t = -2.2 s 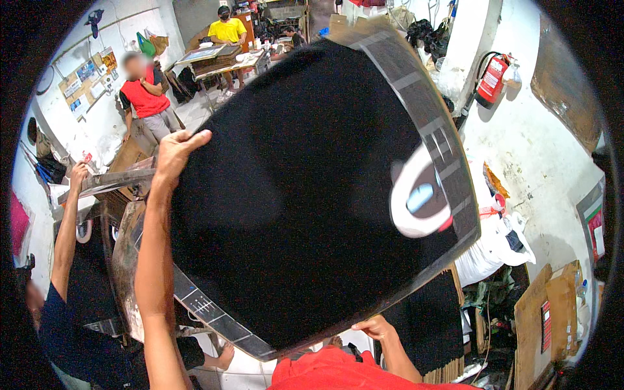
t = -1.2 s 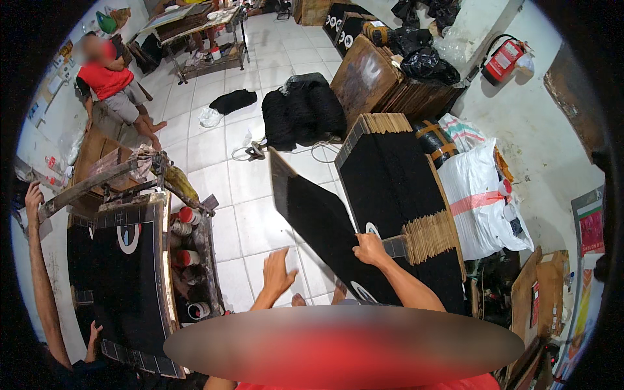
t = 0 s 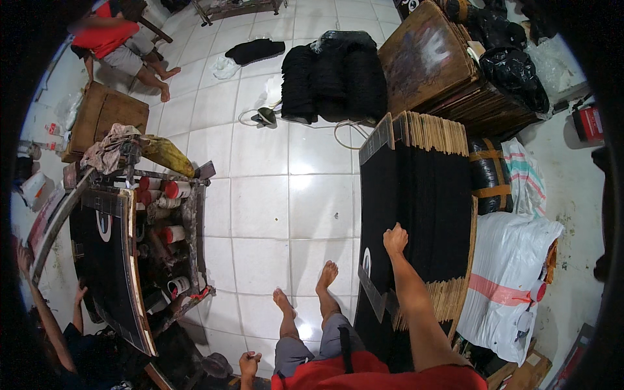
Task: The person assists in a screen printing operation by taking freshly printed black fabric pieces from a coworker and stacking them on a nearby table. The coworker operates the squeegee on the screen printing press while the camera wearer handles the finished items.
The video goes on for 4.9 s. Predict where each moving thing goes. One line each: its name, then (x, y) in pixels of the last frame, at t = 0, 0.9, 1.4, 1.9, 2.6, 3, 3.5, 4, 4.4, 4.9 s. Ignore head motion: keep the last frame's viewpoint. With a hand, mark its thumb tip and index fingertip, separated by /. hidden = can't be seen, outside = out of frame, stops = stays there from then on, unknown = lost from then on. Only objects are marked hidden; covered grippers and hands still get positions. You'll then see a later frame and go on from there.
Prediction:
board with black printed shirt: (378, 224) (382, 210) (377, 216) stops
board with black printed shirt: (107, 265) (107, 265) (107, 265) (107, 265) (107, 265) (107, 265) (107, 265) (107, 265) (107, 265) (118, 281)
left hand: (261, 355)/(255, 354) (263, 347)/(259, 346) (257, 337)/(253, 335) (224, 324)/(224, 323) (246, 349)/(245, 349) (254, 371)/(253, 371) (240, 365)/(241, 366) (206, 346)/(206, 348) (162, 348)/(164, 345) (141, 356)/(141, 354)
right hand: (391, 230)/(398, 224) (395, 226)/(401, 223) (351, 275)/(361, 264) (344, 362)/(349, 357) (344, 346)/(348, 343) (344, 365)/(348, 366) (338, 347)/(337, 346) (296, 345)/(298, 343) (283, 343)/(287, 340) (128, 292)/(129, 290)

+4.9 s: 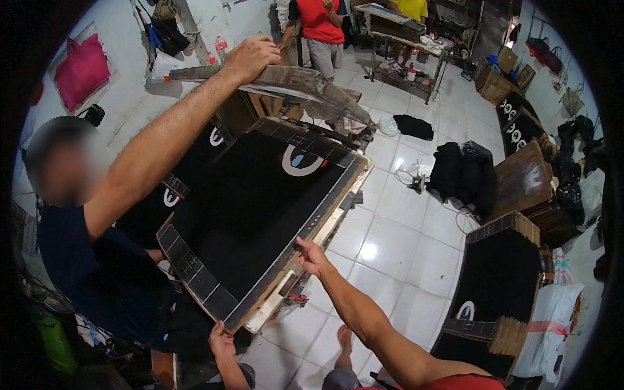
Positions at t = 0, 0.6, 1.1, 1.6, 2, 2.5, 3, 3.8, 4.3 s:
board with black printed shirt: (255, 222) (347, 271) (498, 305) (528, 331) outside (451, 378) stops
left hand: (221, 322)/(221, 319) (235, 331)/(223, 323) (473, 213)/(444, 171) (583, 276)/(572, 271) outside/(501, 386) (463, 378)/(473, 368) outside outside/(344, 389) outside/(341, 388)
right hand: (298, 238)/(295, 237) (399, 324)/(400, 313) outside outside outside (448, 389)/(451, 383) outside/(448, 388) (450, 389)/(451, 388) (454, 389)/(454, 389)

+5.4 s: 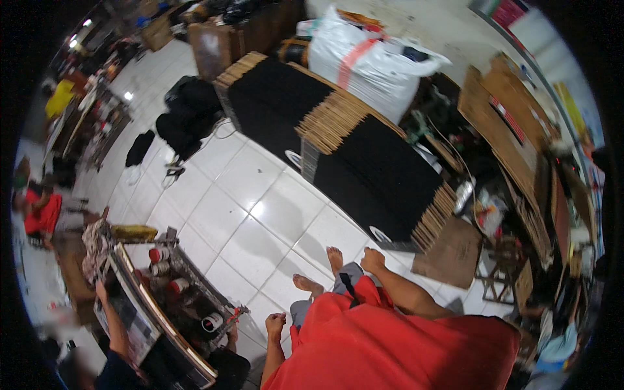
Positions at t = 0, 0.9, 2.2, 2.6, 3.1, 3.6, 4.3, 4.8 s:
board with black printed shirt: (161, 351) (161, 351) (161, 351) (161, 351) (139, 339) (144, 322) (144, 175) (144, 157)
left hand: (284, 314)/(283, 316) (273, 315)/(275, 318) (247, 329)/(250, 331) (233, 369)/(237, 371) outside outside (53, 245)/(62, 254) (79, 193)/(76, 213)
right hand: (364, 260)/(367, 254) (344, 247)/(350, 244) (291, 232)/(290, 230) (262, 252)/(263, 250) (151, 321)/(153, 323) (171, 298)/(164, 293) (283, 213)/(260, 199) (274, 249)/(271, 241)

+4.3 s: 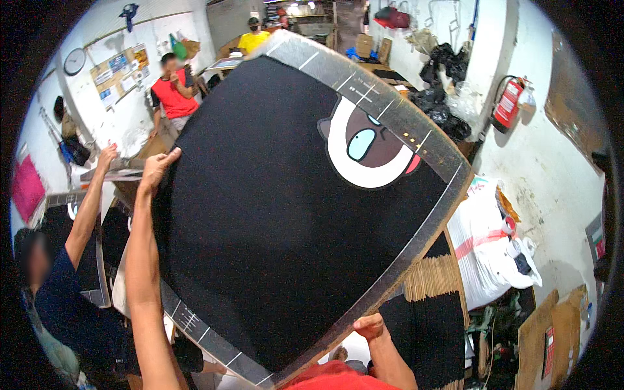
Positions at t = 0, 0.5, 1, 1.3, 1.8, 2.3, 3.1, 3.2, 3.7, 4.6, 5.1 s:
board with black printed shirt: (297, 210) (320, 210) (297, 249) (322, 260) (368, 272) (377, 255) (378, 245) stops
left hand: (178, 151)/(176, 163) (245, 166)/(227, 172) (306, 241)/(304, 224) (283, 264)/(279, 252) (262, 352)/(255, 352) (296, 356)/(294, 357) (294, 352)/(293, 353) (295, 348)/(293, 348) (286, 324)/(289, 322) (263, 306)/(261, 307) (261, 320)/(260, 322)
right hand: (358, 326)/(354, 306) (322, 336)/(324, 329) (313, 251)/(317, 245) (334, 253)/(336, 250) (378, 266)/(380, 263) (384, 244)/(387, 241) (385, 229)/(388, 227) (385, 230)/(390, 226) (401, 288)/(405, 285) (393, 297)/(404, 284) (393, 295)/(404, 284)

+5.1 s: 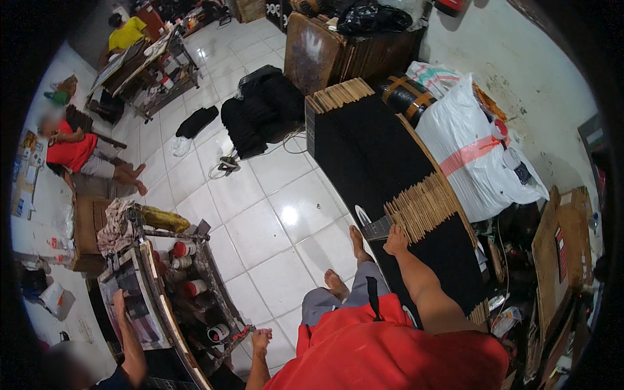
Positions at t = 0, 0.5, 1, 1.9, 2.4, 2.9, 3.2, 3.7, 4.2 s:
board with black printed shirt: (156, 353) (156, 353) (156, 353) (156, 353) (156, 353) (146, 345) (156, 346) (224, 324) (296, 308)
left hand: (269, 330)/(269, 332) (290, 332)/(290, 332) (304, 378)/(306, 378) (243, 373)/(245, 373) (212, 389)/(215, 388) outside outside (157, 362)/(143, 356) (76, 328)/(85, 337)
right hand: (388, 243)/(395, 226) (376, 294)/(379, 283) (393, 306)/(397, 300) (315, 324)/(319, 318) (314, 331)/(317, 323) (160, 336)/(160, 335) (182, 343)/(178, 338) (324, 358)/(315, 349) (371, 373)/(368, 363)

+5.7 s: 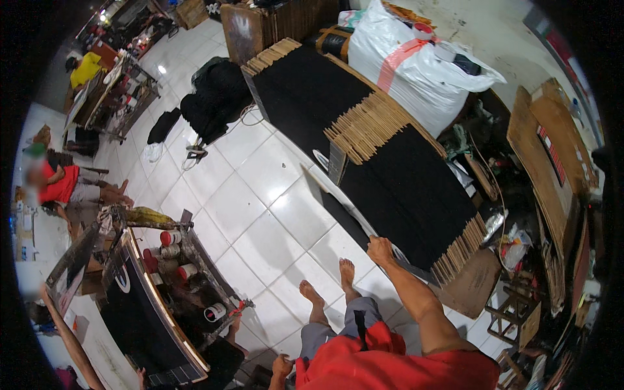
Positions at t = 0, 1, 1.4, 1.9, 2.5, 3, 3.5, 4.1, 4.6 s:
board with black printed shirt: (361, 229) (371, 210) stops
left hand: (296, 361)/(287, 356) (297, 347)/(291, 346) (295, 342)/(289, 342) (297, 343)/(291, 343) (300, 343)/(294, 343) (301, 338)/(295, 338) (299, 336)/(294, 336) (299, 337)/(300, 339) (298, 337)/(301, 339)
right hand: (372, 246)/(373, 243) (390, 219)/(391, 219) (391, 220)/(393, 218) (393, 222)/(396, 221) (396, 223)/(398, 219) (395, 221)/(400, 214) (397, 256)/(401, 247) (372, 248)/(373, 242) (356, 248)/(356, 243)

